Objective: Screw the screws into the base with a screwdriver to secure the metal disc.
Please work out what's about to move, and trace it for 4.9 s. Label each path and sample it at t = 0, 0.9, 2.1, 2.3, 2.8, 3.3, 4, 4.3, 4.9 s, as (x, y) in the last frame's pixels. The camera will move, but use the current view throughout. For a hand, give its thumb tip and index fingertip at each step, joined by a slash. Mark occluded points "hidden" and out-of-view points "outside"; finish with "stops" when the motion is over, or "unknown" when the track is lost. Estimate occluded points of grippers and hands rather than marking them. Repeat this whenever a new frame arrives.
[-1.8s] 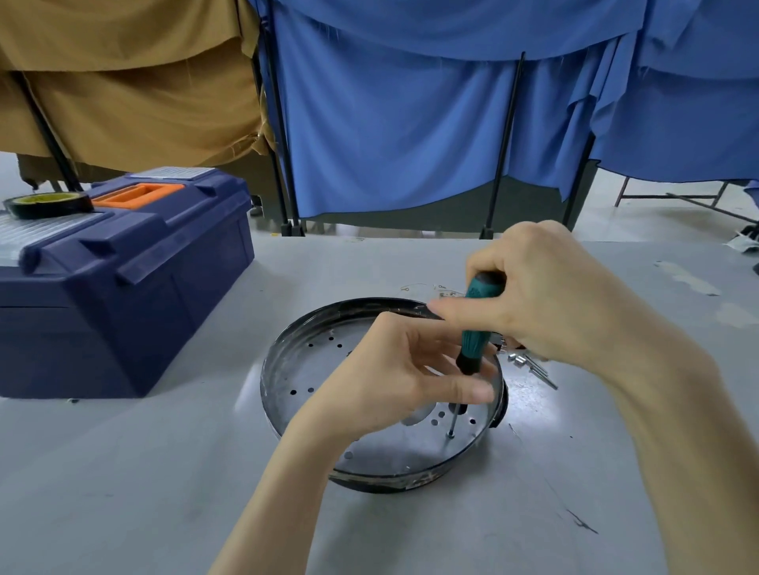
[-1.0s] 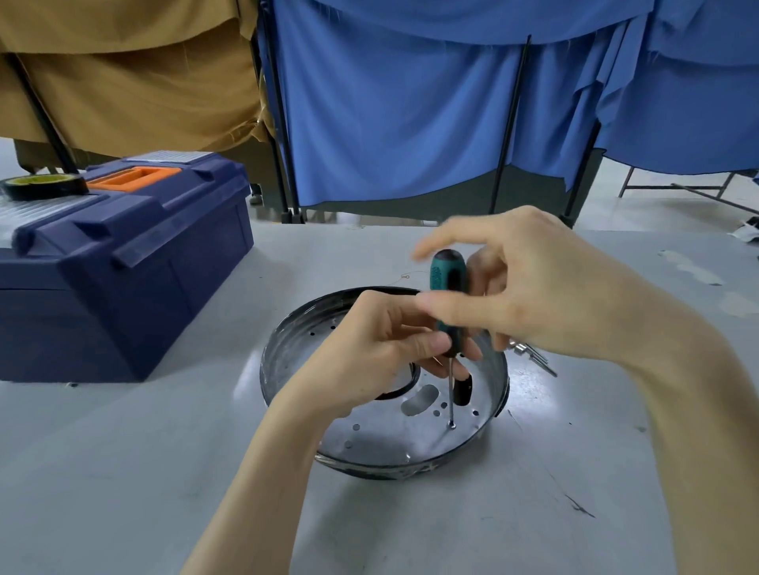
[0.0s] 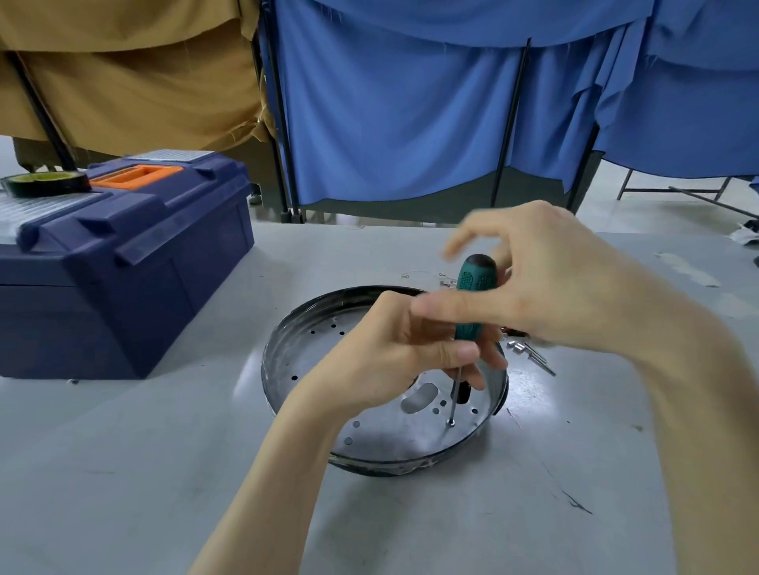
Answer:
green-handled screwdriver: (466, 336) (467, 335) (464, 337) (459, 335) (467, 335) (473, 306) (482, 302) (476, 304) (475, 305)
round black base with perforated metal disc: (384, 378) (384, 378) (384, 378) (383, 377) (379, 384) (370, 385) stops
silver screw: (451, 423) (449, 425) (449, 424) (452, 422) (452, 422) (452, 422) (461, 379) (462, 375) (457, 373)
left hand: (469, 344)/(484, 336) (454, 336)/(475, 327) (381, 304)/(369, 273) (345, 308)/(324, 291) (322, 316)/(300, 335) (266, 344)/(258, 348) (506, 298)/(480, 287) (468, 302)/(486, 298) (465, 324)/(481, 310)
right hand: (412, 295)/(461, 276) (409, 288)/(504, 289) (432, 291)/(482, 296) (428, 291)/(474, 298) (437, 281)/(485, 286) (451, 259)/(484, 265) (437, 237)/(513, 268) (443, 249)/(456, 242) (449, 264)/(466, 259)

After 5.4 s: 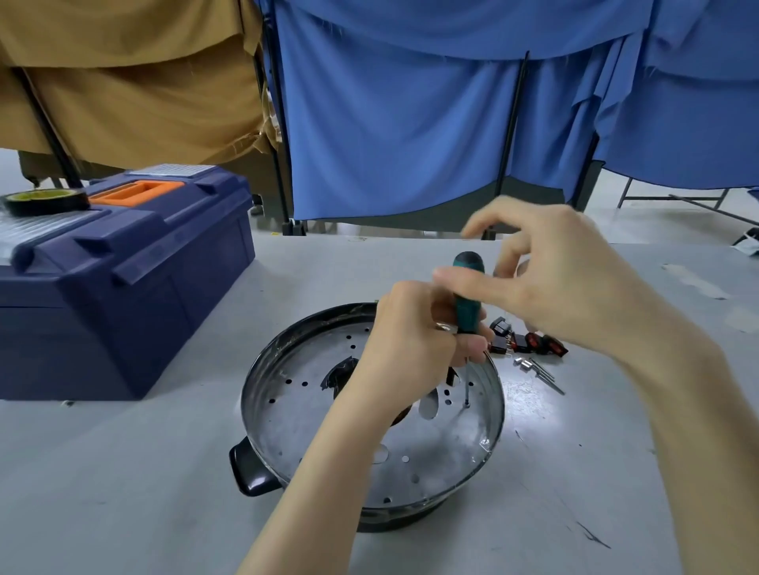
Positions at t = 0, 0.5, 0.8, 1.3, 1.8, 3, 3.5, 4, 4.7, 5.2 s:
green-handled screwdriver: (467, 325) (484, 321) (480, 325) (479, 320) (478, 323) (496, 329) (495, 332) (489, 331) stops
silver screw: (466, 405) (465, 404) (466, 406) (468, 407) (471, 407) (481, 411) (486, 414) (477, 411) stops
left hand: (471, 343)/(476, 324) (497, 332)/(495, 329) (504, 335)/(492, 317) (484, 331)/(495, 322) (467, 325)/(490, 328) (483, 337)/(511, 339) (493, 338)/(503, 343) (504, 346)/(509, 340) (487, 332)/(496, 330) (499, 341)/(497, 333)
right hand: (433, 270)/(466, 264) (466, 263)/(517, 288) (457, 278)/(486, 288) (456, 277)/(480, 282) (457, 262)/(482, 267) (469, 282)/(523, 293) (452, 260)/(538, 295) (464, 264)/(525, 285) (458, 264)/(524, 288) (479, 264)/(522, 282)

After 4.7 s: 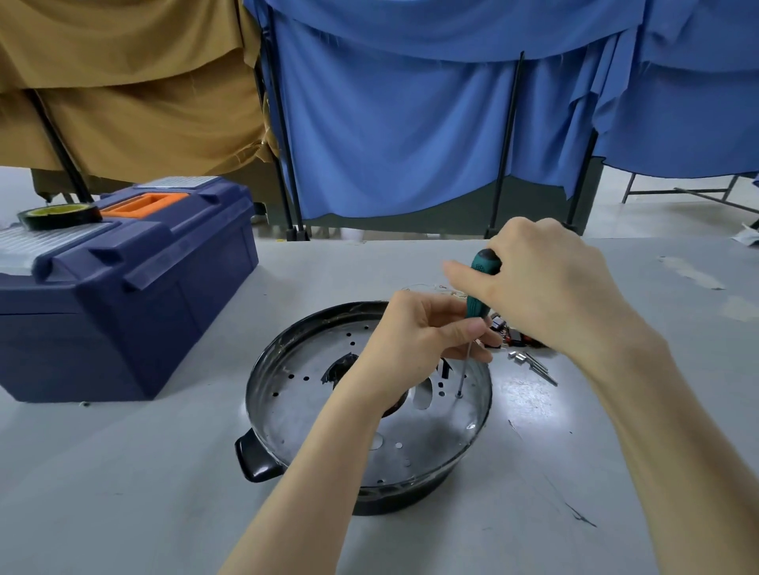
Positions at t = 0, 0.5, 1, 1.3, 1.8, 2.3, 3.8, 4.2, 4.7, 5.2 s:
left hand: (474, 325)/(484, 323) (486, 333)/(485, 326) (482, 326)/(479, 317) (465, 327)/(475, 326) (493, 331)/(479, 326) (467, 329)/(485, 321) (480, 345)/(476, 336) (489, 326)/(495, 330) (461, 398)/(460, 390) (461, 397)/(459, 387)
right hand: (443, 261)/(505, 281) (464, 261)/(504, 276) (444, 275)/(484, 283) (421, 260)/(483, 279) (455, 250)/(497, 272) (443, 267)/(488, 289) (434, 278)/(459, 282) (436, 267)/(463, 274) (465, 303)/(475, 301) (470, 272)/(492, 278)

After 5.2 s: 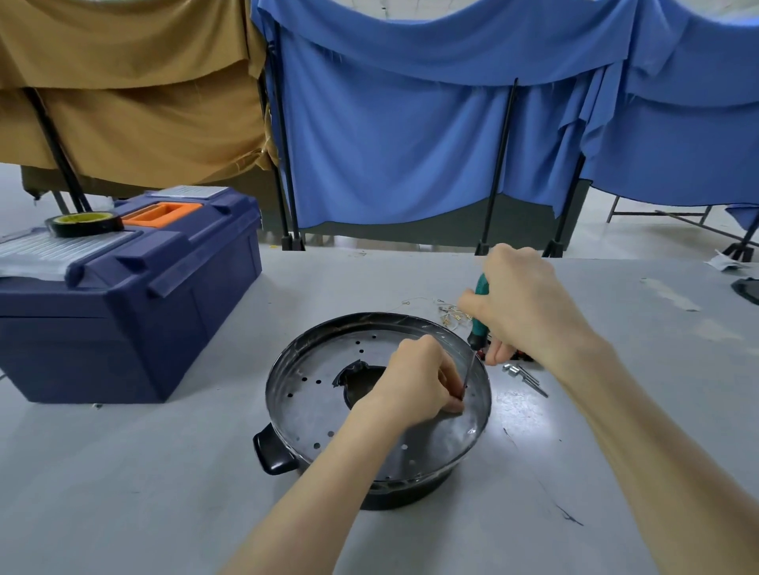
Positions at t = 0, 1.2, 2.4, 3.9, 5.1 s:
green-handled screwdriver: (478, 336) (480, 337) (479, 309) (484, 317) (464, 338)
left hand: (461, 406)/(460, 397) (478, 343)/(485, 348) (467, 347)/(484, 362) (465, 359)/(494, 359) (459, 339)/(478, 336)
right hand: (473, 291)/(494, 298) (464, 284)/(507, 304) (462, 286)/(464, 270) (461, 298)/(471, 285) (458, 237)/(469, 289)

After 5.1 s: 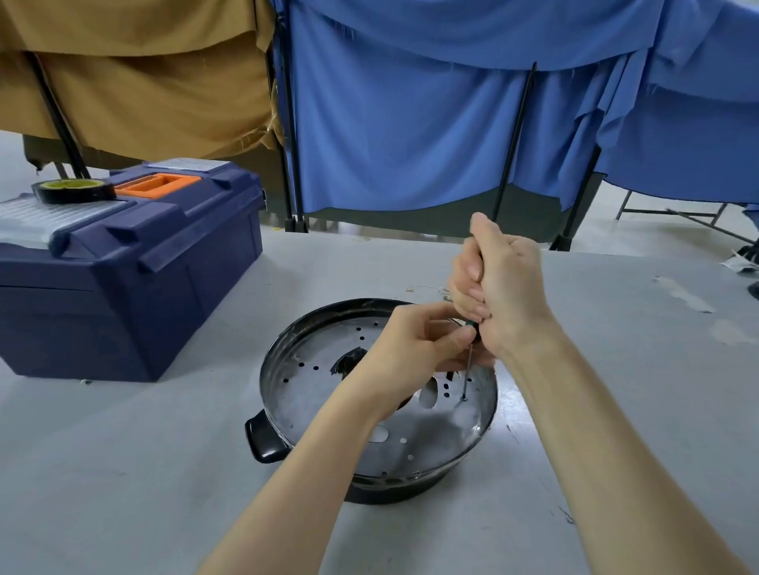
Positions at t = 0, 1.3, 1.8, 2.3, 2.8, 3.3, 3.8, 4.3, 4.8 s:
green-handled screwdriver: (473, 328) (479, 324) (469, 325) (477, 341) (467, 329) (475, 324) (492, 329) (594, 319) (561, 404)
left hand: (467, 330)/(487, 327) (468, 332)/(493, 334) (468, 339)/(487, 343) (461, 358)/(495, 353) (474, 345)/(485, 347) (470, 343)/(485, 345) (482, 360)/(496, 347) (504, 387)/(436, 415) (478, 419)/(457, 410)
right hand: (472, 220)/(483, 277) (481, 239)/(492, 275) (469, 206)/(454, 272) (540, 235)/(487, 280) (453, 234)/(475, 275) (462, 214)/(469, 282) (543, 248)/(502, 279) (649, 225)/(645, 256) (487, 314)/(493, 354)

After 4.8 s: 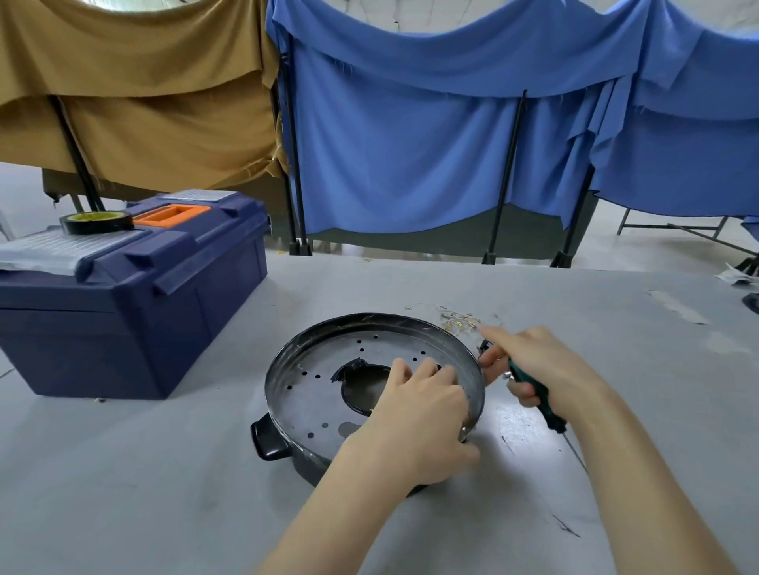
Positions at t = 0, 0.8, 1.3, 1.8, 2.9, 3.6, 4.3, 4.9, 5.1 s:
green-handled screwdriver: (551, 415) (579, 426) (576, 425) hidden (508, 325) (511, 358) (513, 360) stops
round black base with perforated metal disc: (374, 400) (383, 395) (383, 395) (384, 394) (388, 394) (392, 398) stops
silver screw: hidden hidden hidden hidden (389, 301) (360, 337) (363, 336) (423, 342) (419, 342)
left hand: (470, 429)/(450, 422) (498, 380)/(461, 398) (337, 352)/(315, 339) (298, 357)/(305, 338) (385, 281)/(387, 296) (358, 314)/(351, 328) (369, 317)/(363, 329) (411, 332)/(418, 337) (404, 333)/(415, 336)
right hand: (478, 329)/(485, 367) (519, 342)/(521, 364) (533, 385)/(532, 381) (547, 396)/(541, 388) (445, 284)/(447, 284) (449, 338)/(452, 336) stops

